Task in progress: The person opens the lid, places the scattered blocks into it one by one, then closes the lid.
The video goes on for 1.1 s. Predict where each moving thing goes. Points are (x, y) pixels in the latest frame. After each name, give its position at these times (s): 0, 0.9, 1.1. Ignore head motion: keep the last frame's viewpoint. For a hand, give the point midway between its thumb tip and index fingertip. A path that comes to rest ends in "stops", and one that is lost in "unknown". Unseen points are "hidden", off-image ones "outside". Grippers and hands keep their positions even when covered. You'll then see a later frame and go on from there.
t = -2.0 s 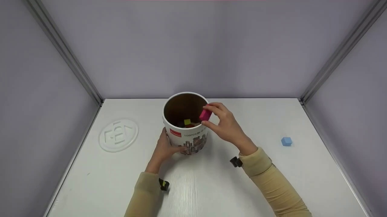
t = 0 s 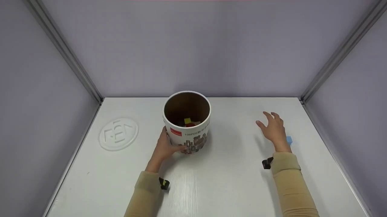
right hand: (260, 116) (275, 133) (275, 137)

